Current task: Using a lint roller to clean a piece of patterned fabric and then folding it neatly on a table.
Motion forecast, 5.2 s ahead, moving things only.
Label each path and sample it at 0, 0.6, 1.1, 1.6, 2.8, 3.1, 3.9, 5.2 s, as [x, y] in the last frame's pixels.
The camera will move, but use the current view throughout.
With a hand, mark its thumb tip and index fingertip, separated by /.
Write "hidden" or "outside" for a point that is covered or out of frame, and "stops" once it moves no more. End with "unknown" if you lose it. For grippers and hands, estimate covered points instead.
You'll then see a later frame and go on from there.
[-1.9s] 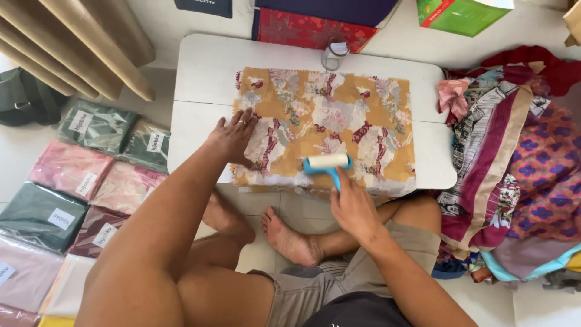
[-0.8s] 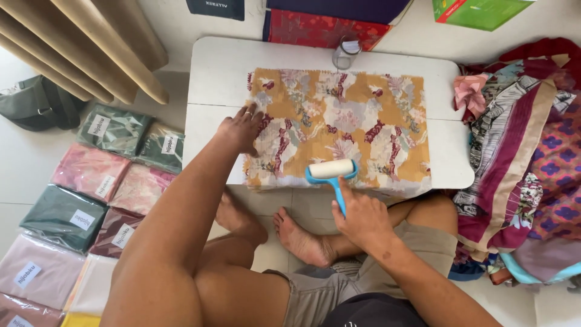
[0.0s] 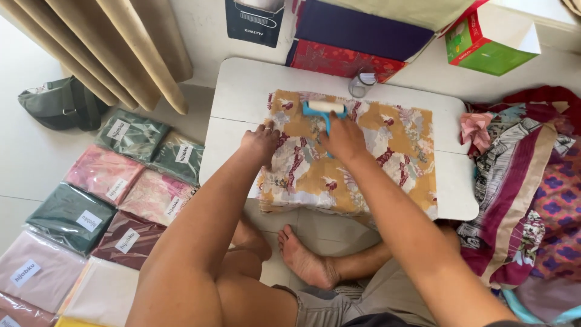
blue lint roller: [325, 111] [312, 196] [302, 93] [313, 173] [289, 131] [289, 169] [296, 192] [431, 193]
left hand: [265, 169]/[274, 133] [267, 161]/[273, 122] [247, 161]/[249, 133] [249, 153]/[249, 132] [238, 148]/[249, 137] [240, 156]/[251, 137] [268, 195]/[280, 165] [278, 186]/[286, 148]
right hand: [323, 134]/[332, 116] [317, 224]/[322, 201] [304, 115]/[310, 96] [314, 202]/[320, 179] [283, 154]/[294, 138] [285, 196]/[292, 175] [324, 203]/[313, 191] [436, 210]/[439, 199]

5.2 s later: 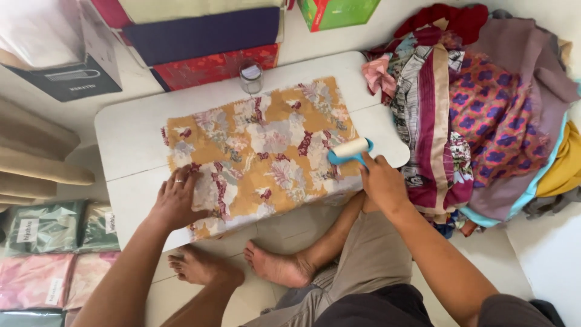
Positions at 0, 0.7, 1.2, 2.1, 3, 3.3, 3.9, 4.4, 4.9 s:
blue lint roller: [352, 153] [324, 95] [357, 181] [292, 105] [273, 156] [255, 105] [277, 166] [272, 198] [228, 108]
left hand: [208, 214]/[199, 174] [209, 216]/[200, 176] [205, 214]/[199, 171] [200, 223]/[199, 180] [198, 222]/[198, 180] [196, 225]/[198, 182] [199, 220]/[199, 182] stops
right hand: [362, 167]/[362, 155] [333, 112]/[335, 99] [370, 197]/[369, 180] [300, 122]/[301, 107] [284, 174]/[284, 158] [261, 119]/[263, 106] [286, 194]/[288, 171] [283, 220]/[281, 199] [235, 124]/[237, 106]

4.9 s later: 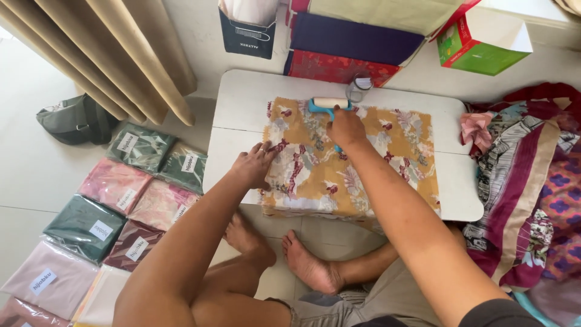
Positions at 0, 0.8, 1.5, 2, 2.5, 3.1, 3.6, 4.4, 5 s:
blue lint roller: [330, 106] [323, 205] [305, 103] [296, 116] [285, 100] [286, 175] [291, 188] [452, 211] [424, 172]
left hand: [267, 191]/[276, 150] [268, 190]/[276, 150] [267, 192]/[273, 150] [265, 195]/[272, 152] [263, 190]/[274, 151] [254, 165]/[268, 140] [253, 168]/[273, 151] [261, 200]/[274, 169] [262, 201]/[273, 168]
right hand: [330, 122]/[337, 108] [326, 225]/[328, 208] [304, 117]/[312, 108] [303, 121]/[313, 118] [285, 113]/[293, 108] [282, 197]/[291, 180] [309, 203]/[298, 190] [479, 222]/[465, 214] [435, 186]/[433, 175]

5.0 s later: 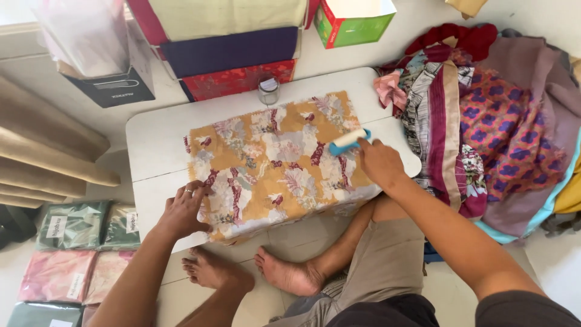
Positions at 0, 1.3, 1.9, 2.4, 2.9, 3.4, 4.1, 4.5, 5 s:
blue lint roller: [350, 143] [358, 185] [308, 118] [309, 120] [320, 197] [281, 134] [279, 136] [305, 195] [258, 158]
right hand: [363, 151]/[360, 141] [368, 205]/[365, 189] [310, 135]/[313, 121] [313, 141]/[313, 124] [332, 223]/[329, 201] [286, 150]/[286, 138] [285, 157]/[284, 142] [310, 213]/[310, 198] [261, 172]/[262, 161]

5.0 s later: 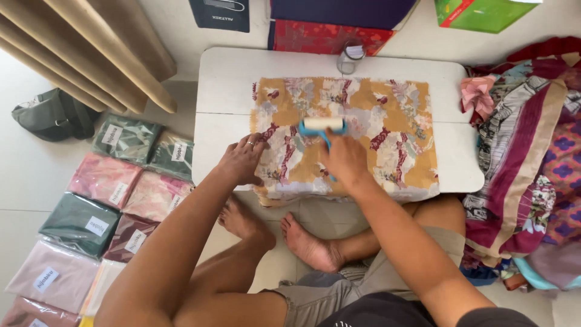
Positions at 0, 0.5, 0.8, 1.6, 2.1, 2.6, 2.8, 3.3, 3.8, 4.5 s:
blue lint roller: [323, 128] [319, 86] [319, 144] [295, 118] [288, 87] [300, 186] [290, 179] [275, 76] [271, 165] [388, 177]
left hand: [261, 186]/[264, 147] [260, 186]/[263, 147] [259, 185]/[263, 146] [253, 168]/[252, 135] [252, 161]/[254, 137] [246, 156]/[252, 136] [240, 148]/[246, 133] [223, 144]/[233, 132] [225, 142]/[233, 131] [245, 196]/[254, 164]
right hand: [323, 143]/[325, 132] [317, 102]/[325, 90] [317, 163]/[322, 148] [292, 135]/[297, 122] [287, 107]/[295, 89] [303, 211]/[307, 187] [288, 202]/[294, 183] [271, 92]/[279, 79] [264, 192]/[274, 170] [416, 183]/[409, 171]

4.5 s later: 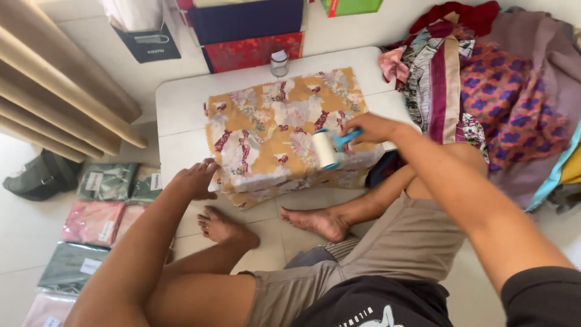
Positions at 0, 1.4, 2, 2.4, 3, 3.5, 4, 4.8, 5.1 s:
blue lint roller: [330, 147] outside outside outside outside hidden hidden hidden hidden
mustard yellow patterned fabric: [290, 134] [290, 134] [290, 134] [301, 131] [296, 132] [303, 140] [304, 157] stops
left hand: [215, 198]/[217, 169] [240, 120]/[238, 106] [224, 108]/[224, 87] [226, 107]/[228, 88] [224, 103]/[222, 101] [228, 145]/[230, 138] [244, 201]/[247, 188] [230, 158]/[230, 154] [230, 156]/[228, 154]
right hand: [352, 145]/[343, 136] outside [343, 83]/[326, 65] [335, 78]/[333, 71] [346, 76]/[345, 72] [371, 118]/[362, 110] [383, 157]/[377, 149] [366, 122]/[365, 118] [368, 117]/[369, 115]

